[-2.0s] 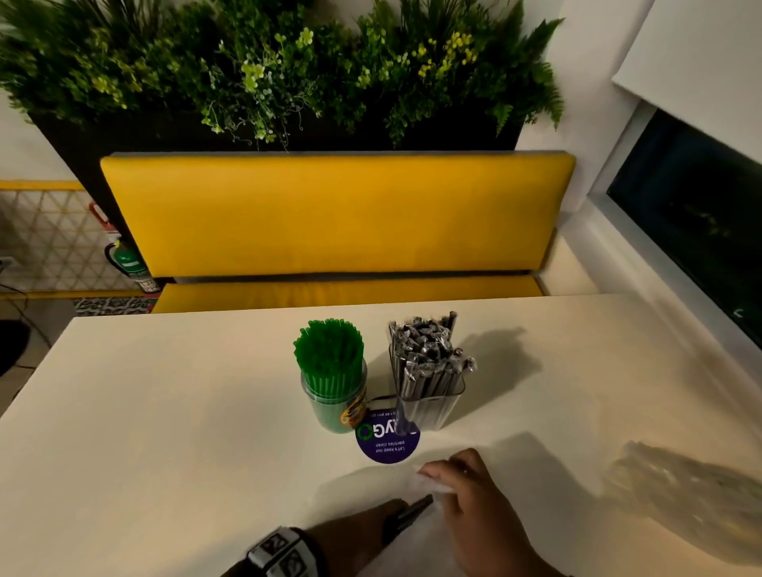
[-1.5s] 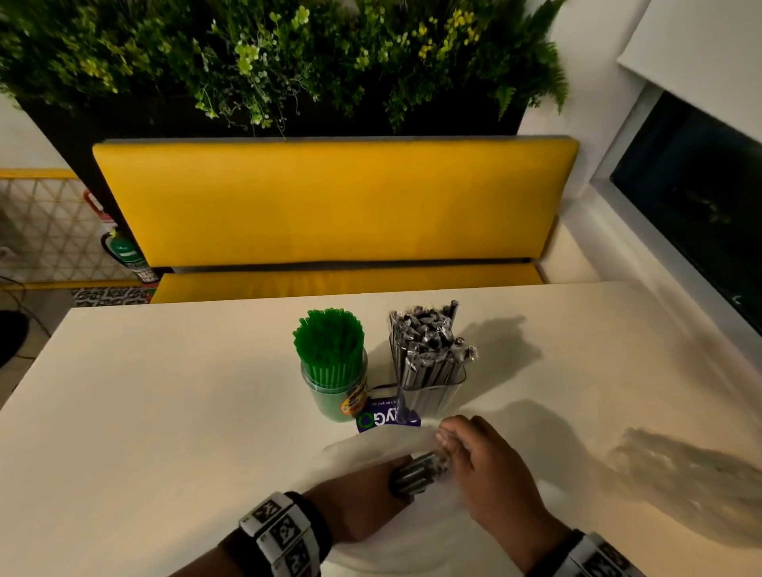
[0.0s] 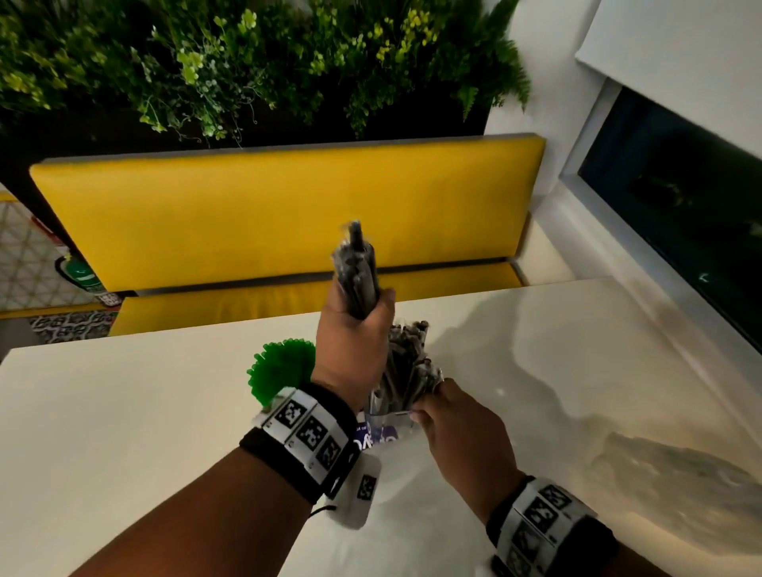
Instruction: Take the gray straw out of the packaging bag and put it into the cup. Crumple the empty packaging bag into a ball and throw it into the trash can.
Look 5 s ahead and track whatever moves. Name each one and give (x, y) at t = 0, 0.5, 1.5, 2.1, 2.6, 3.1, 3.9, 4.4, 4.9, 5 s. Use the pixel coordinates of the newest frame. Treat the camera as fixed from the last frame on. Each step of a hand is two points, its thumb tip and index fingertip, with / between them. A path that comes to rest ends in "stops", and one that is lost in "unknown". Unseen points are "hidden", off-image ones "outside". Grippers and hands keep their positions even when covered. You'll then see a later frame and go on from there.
bundle of gray wrapped straws: (361, 292) (390, 337) hidden hidden hidden hidden hidden hidden hidden hidden
white plastic packaging bag: (405, 518) (395, 502) (399, 520) (394, 526) hidden hidden hidden hidden (559, 478) (559, 461)
crumpled clear plastic bag: (681, 490) (681, 490) (681, 490) (681, 490) (681, 490) (681, 490) hidden hidden outside (556, 555)
left hand: (389, 290)/(378, 284) (437, 345)/(376, 255) (450, 357)/(437, 308) (443, 360)/(429, 320) unknown
right hand: (416, 420)/(423, 422) (418, 426)/(422, 422) (422, 424)/(424, 409) (417, 417)/(419, 404) unknown

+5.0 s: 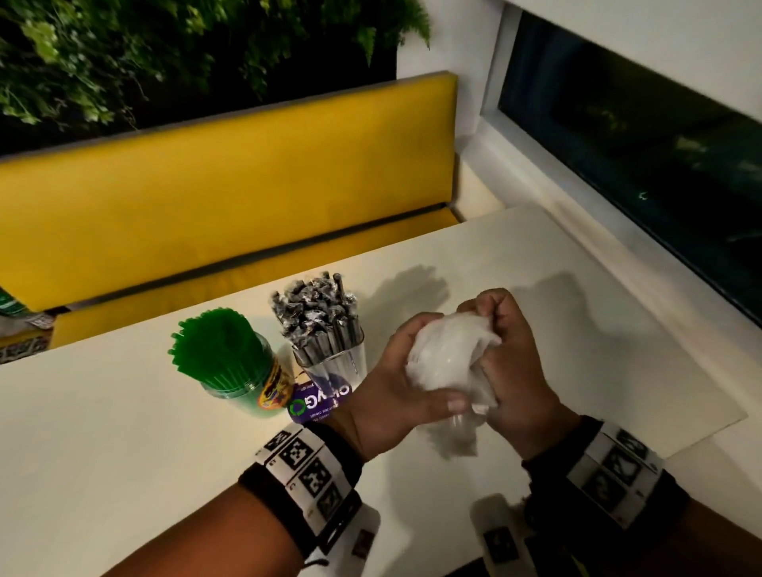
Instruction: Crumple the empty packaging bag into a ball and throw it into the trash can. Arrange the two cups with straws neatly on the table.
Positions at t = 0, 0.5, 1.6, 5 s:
white plastic packaging bag: (452, 357) (450, 375) (461, 332) hidden
crumpled clear plastic bag: (455, 433) (412, 427) hidden hidden
left hand: (475, 408)/(442, 321) (430, 376)/(453, 338) (461, 307)/(461, 276) unknown
right hand: (457, 334)/(474, 323) (462, 324)/(449, 294) (491, 322)/(442, 306) unknown

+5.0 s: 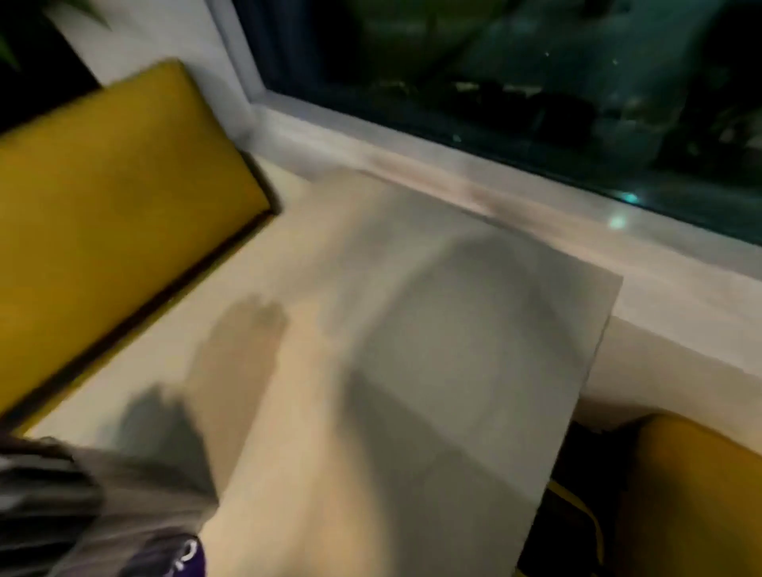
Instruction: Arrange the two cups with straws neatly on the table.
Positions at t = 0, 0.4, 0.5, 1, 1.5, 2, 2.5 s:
clear cup of gray straws: (95, 506) (95, 506) (95, 506) (95, 506) (84, 491) (31, 474) (27, 347)

